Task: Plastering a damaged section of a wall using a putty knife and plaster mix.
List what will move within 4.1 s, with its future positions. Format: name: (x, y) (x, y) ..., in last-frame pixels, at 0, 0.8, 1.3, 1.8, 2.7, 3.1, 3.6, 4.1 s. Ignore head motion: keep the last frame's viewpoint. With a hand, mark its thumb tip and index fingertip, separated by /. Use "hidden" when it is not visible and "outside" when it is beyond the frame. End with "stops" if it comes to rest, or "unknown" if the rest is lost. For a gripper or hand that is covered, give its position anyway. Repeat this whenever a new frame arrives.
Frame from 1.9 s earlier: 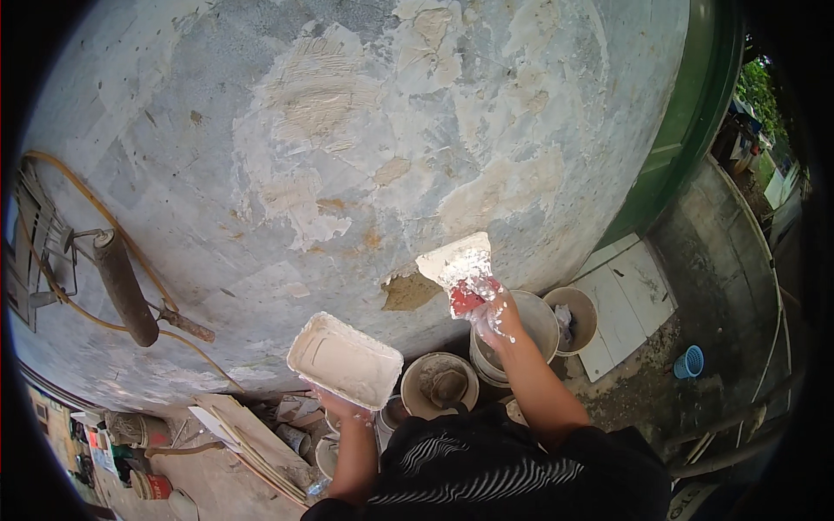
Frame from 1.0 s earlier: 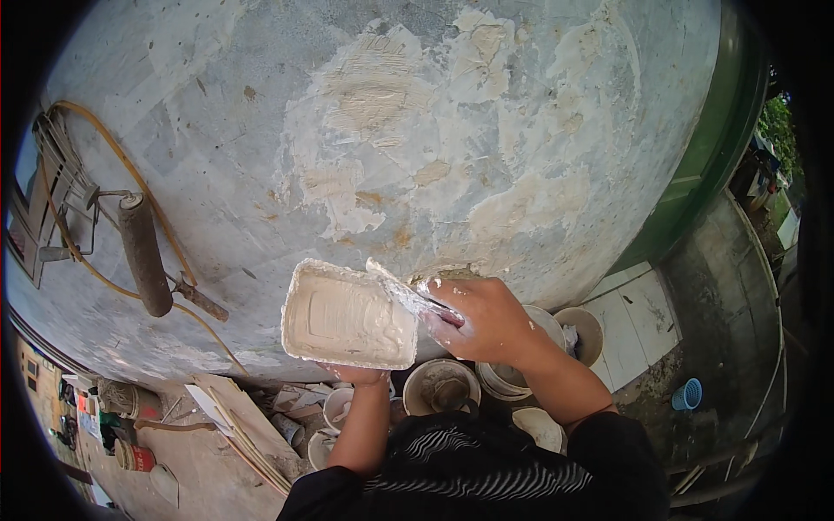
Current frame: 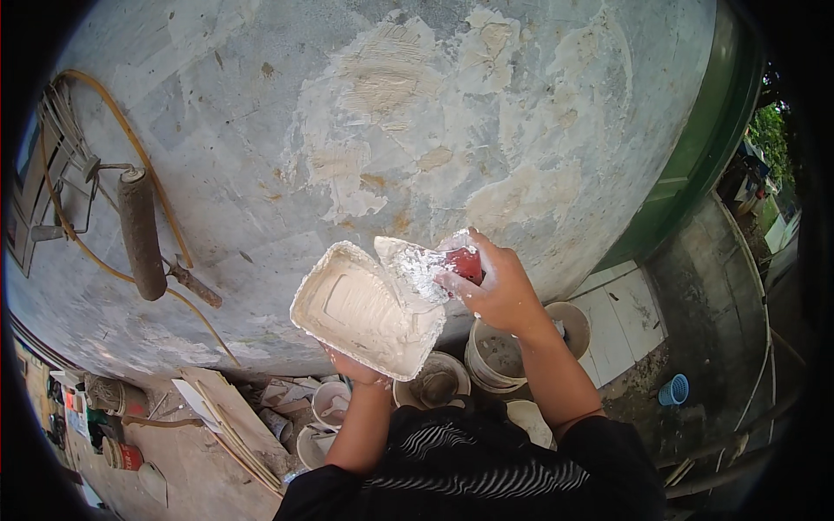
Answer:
rectangular plastic tub of plaster: (365, 313) (356, 320) (350, 328) (345, 335) (330, 330) (338, 327) (371, 315) (369, 303)
red-handled putty knife: (424, 270) (382, 284) (382, 298) (370, 305) (358, 298) (368, 296) (374, 289) (386, 273)
right hand: (444, 279)/(458, 242) (382, 287)/(406, 244) (384, 297)/(399, 261) (373, 302)/(383, 267) (372, 298)/(370, 261) (369, 291)/(381, 261) (379, 284)/(385, 248) (391, 268)/(402, 237)

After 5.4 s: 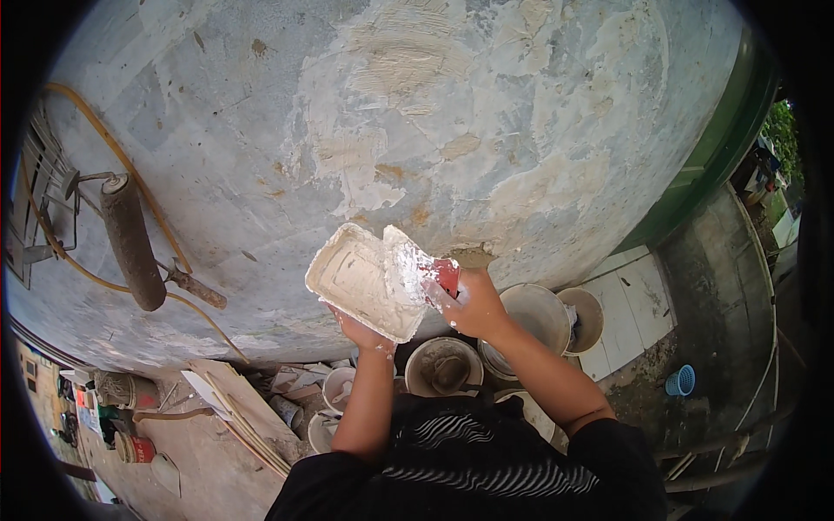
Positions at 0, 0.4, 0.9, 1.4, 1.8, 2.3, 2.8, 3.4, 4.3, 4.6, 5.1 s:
rectangular plastic tub of plaster: hidden (354, 282) (356, 283) (361, 289) (359, 303) (368, 304) (353, 317) (351, 320) stops
red-handled putty knife: (416, 270) (423, 285) (422, 300) (423, 309) (424, 308) (437, 287) (465, 278) (471, 257) (479, 258) (465, 274) (484, 262)
right hand: (431, 287)/(434, 289) (432, 304)/(433, 312) (429, 316)/(422, 312) (430, 316)/(423, 310) (434, 314)/(428, 311) (450, 299)/(445, 295) (472, 279)/(466, 277) (480, 253)/(472, 251) (489, 256)/(478, 256) (472, 268)/(464, 269) (497, 264)/(485, 262)

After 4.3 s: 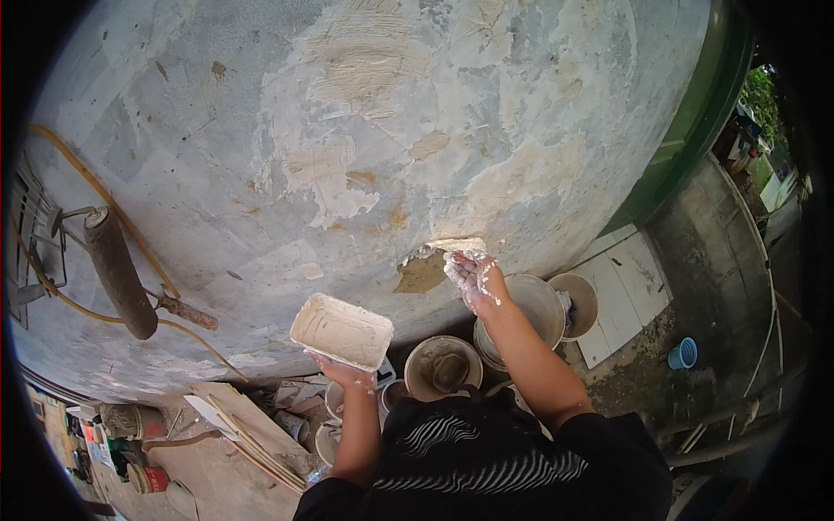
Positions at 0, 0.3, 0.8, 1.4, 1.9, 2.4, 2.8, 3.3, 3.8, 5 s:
red-handled putty knife: (463, 254) (451, 271) (469, 258) (491, 249) (479, 245) (475, 250) (476, 255) (478, 249) stops
right hand: (473, 251)/(462, 252) (457, 265)/(449, 266) (481, 259)/(470, 258) (499, 248)/(491, 249) (487, 242)/(481, 240) (475, 248)/(470, 245) (473, 256)/(469, 253) (474, 251)/(469, 249) stops

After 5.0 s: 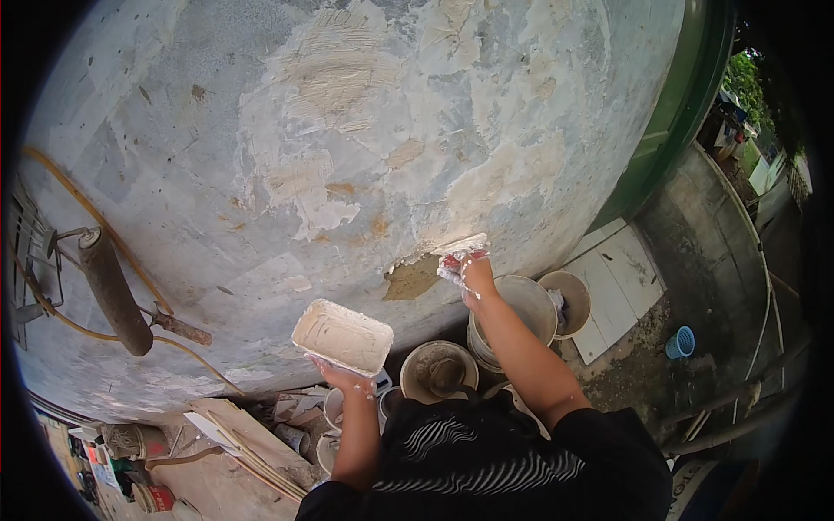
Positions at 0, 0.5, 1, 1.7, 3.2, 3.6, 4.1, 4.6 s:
rectangular plastic tub of plaster: hidden hidden (339, 340) (334, 341) (312, 349) (295, 359) (283, 372) (275, 386)
red-handled putty knife: (463, 250) (460, 266) (439, 281) (400, 277) (441, 279) (386, 299) (359, 306) (373, 311)
right hand: (458, 253)/(454, 249) (457, 269)/(453, 267) (440, 286)/(437, 285) (397, 282)/(408, 287) (431, 299)/(436, 289) (388, 317)/(396, 309) (361, 322)/(374, 310) (376, 326)/(387, 313)

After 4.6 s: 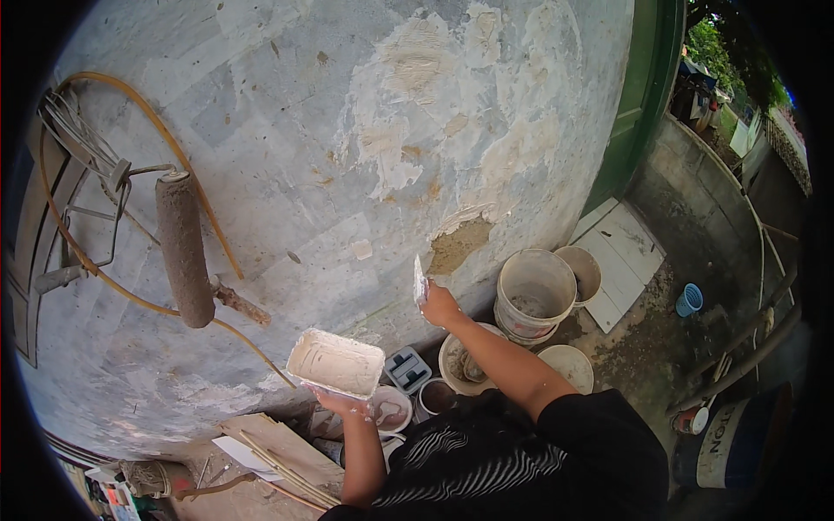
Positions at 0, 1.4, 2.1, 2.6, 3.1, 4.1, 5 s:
rectangular plastic tub of plaster: (335, 365) (338, 359) (375, 327) (399, 314) (425, 296) hidden (396, 291)
red-handled putty knife: (420, 284) (471, 223) (482, 212) (500, 222) (463, 240) (450, 228) (449, 246)
left hand: (305, 385)/(314, 357) (310, 379)/(318, 353) (344, 347)/(350, 319) (364, 334)/(372, 303) (384, 313)/(392, 283) unknown
right hand: (424, 297)/(431, 285) (471, 213)/(468, 214) (487, 205)/(484, 206) (506, 221)/(502, 223) (488, 252)/(481, 248) (474, 242)/(467, 232) (472, 260)/(462, 252)

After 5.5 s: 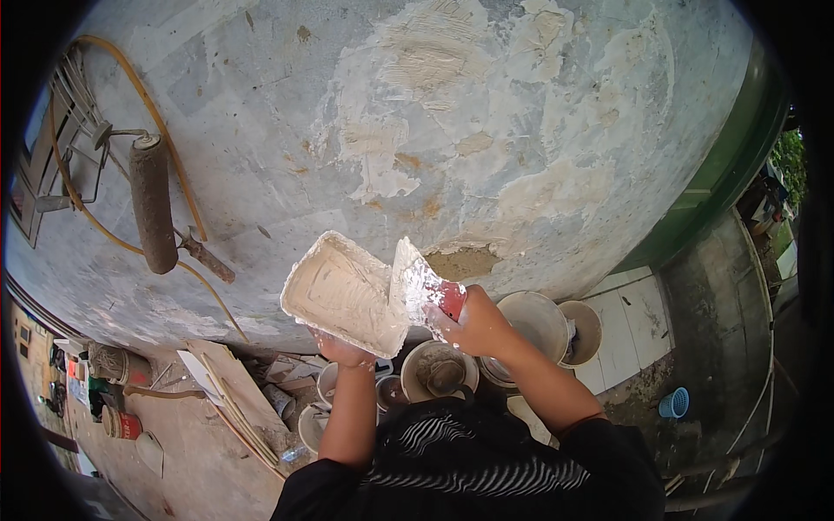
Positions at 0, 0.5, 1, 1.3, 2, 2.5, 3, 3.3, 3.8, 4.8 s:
rectangular plastic tub of plaster: (344, 296) (343, 297) (342, 298) (341, 298) (353, 289) (347, 300) (362, 301) (377, 299) (382, 314) (367, 317)
red-handled putty knife: (420, 287) (432, 300) (415, 308) (415, 289) (424, 306) (422, 317) (426, 308) (422, 309) (475, 291) (508, 256)
right hand: (432, 312)/(442, 313) (435, 318)/(433, 320) (425, 323)/(425, 326) (429, 312)/(437, 311) (426, 320)/(419, 318) (440, 311)/(431, 313) (454, 305)/(445, 303) (449, 307)/(440, 303) (491, 301)/(483, 294) (517, 253)/(507, 247)

